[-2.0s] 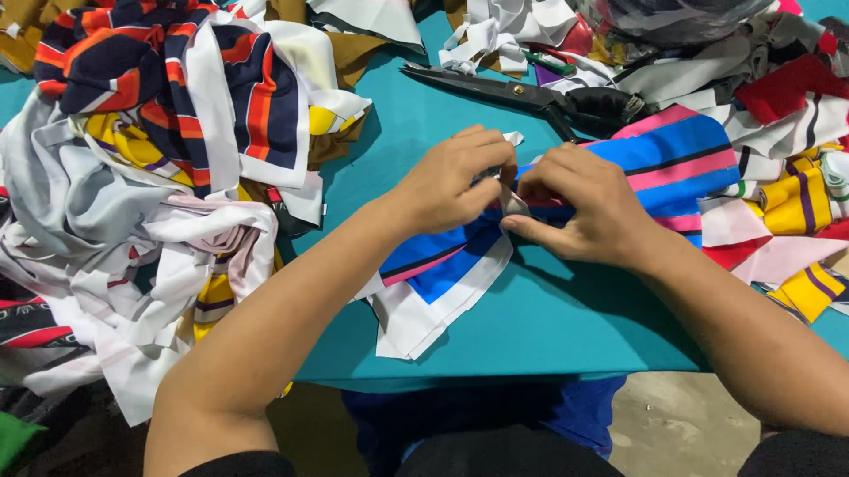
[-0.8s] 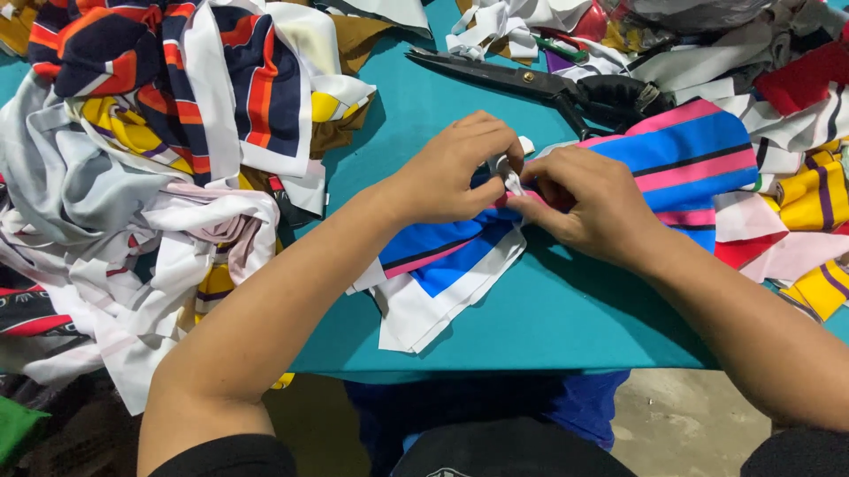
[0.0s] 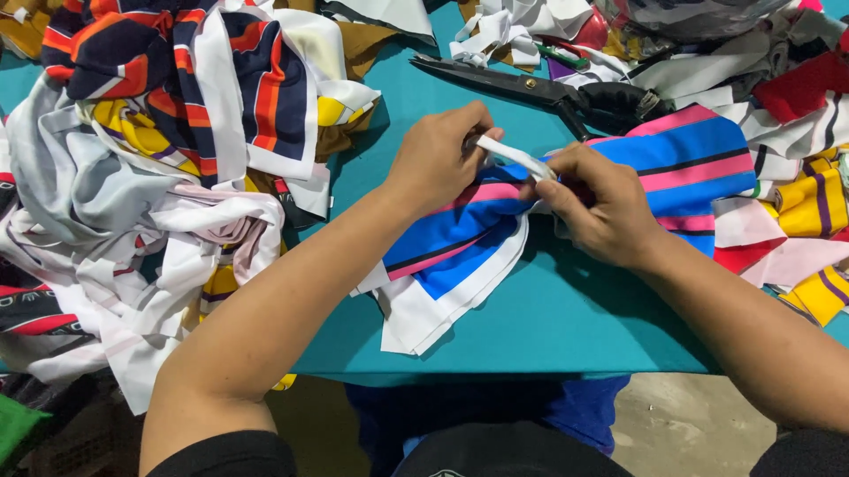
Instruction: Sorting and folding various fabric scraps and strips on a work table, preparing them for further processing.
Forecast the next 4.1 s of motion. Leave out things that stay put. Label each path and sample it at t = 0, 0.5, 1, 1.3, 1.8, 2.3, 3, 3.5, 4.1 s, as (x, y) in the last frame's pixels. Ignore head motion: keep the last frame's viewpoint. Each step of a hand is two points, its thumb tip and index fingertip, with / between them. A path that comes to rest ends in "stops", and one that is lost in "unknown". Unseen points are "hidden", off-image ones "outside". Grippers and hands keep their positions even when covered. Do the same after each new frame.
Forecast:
blue and pink striped fabric bundle: (537, 199) (539, 192) (549, 206) (549, 208) (555, 193) (560, 190) (549, 191) (610, 114) (621, 106)
white fabric tie strip: (520, 159) (586, 158) (560, 179) (553, 190) (514, 165) (530, 206) (435, 171) (436, 155) (462, 160)
left hand: (496, 139)/(487, 140) (529, 199)/(535, 154) (538, 205)/(533, 178) (561, 237)/(532, 193) (508, 132)/(516, 160) (543, 194)/(526, 225) (402, 78)/(393, 79) (396, 66)/(392, 71) (453, 175)/(426, 132)
right hand: (537, 180)/(536, 185) (607, 169)/(607, 153) (573, 163)/(573, 131) (570, 171)/(567, 155) (579, 190)/(571, 141) (557, 193)/(540, 148) (556, 178)/(550, 161) (658, 80)/(644, 112) (706, 83)/(677, 93)

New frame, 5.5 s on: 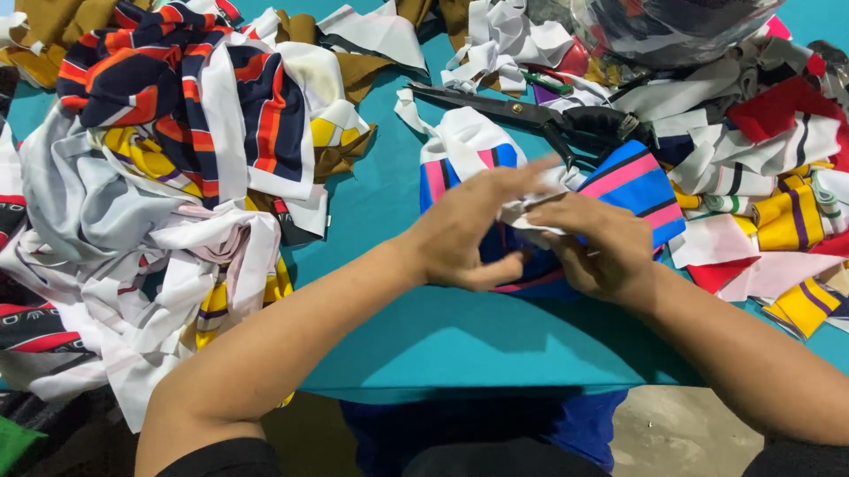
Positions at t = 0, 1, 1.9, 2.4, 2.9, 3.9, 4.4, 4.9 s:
white fabric tie strip: (531, 212) (586, 185) (610, 180) (611, 159) (602, 152) (416, 128) hidden hidden
left hand: (534, 245)/(549, 165) (563, 162)/(585, 156) (622, 185)/(624, 165) (582, 139)/(588, 131) (599, 175)/(603, 150) (418, 133)/(424, 104) (360, 38)/(350, 23) (499, 211)/(505, 167)
right hand: (540, 230)/(522, 213) (578, 196)/(552, 126) (581, 177)/(587, 173) (620, 160)/(584, 130) (609, 145)/(592, 135) (651, 164)/(667, 115) (589, 130)/(587, 107) (622, 178)/(611, 120)

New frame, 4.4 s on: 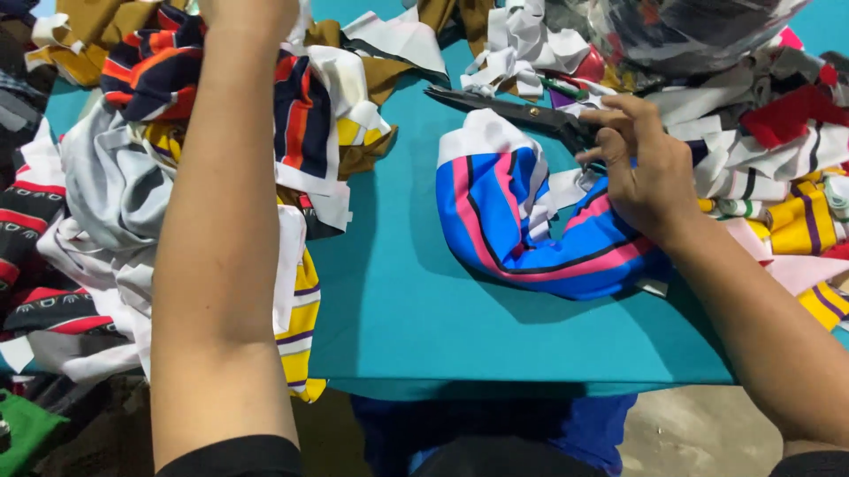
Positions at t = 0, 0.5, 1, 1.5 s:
left hand: (384, 38)/(374, 23) (516, 203)/(522, 162) (501, 200)/(507, 161) (497, 186)/(493, 167)
right hand: (605, 127)/(603, 104) (636, 173)/(626, 117) (548, 210)/(533, 144) (523, 243)/(507, 219)

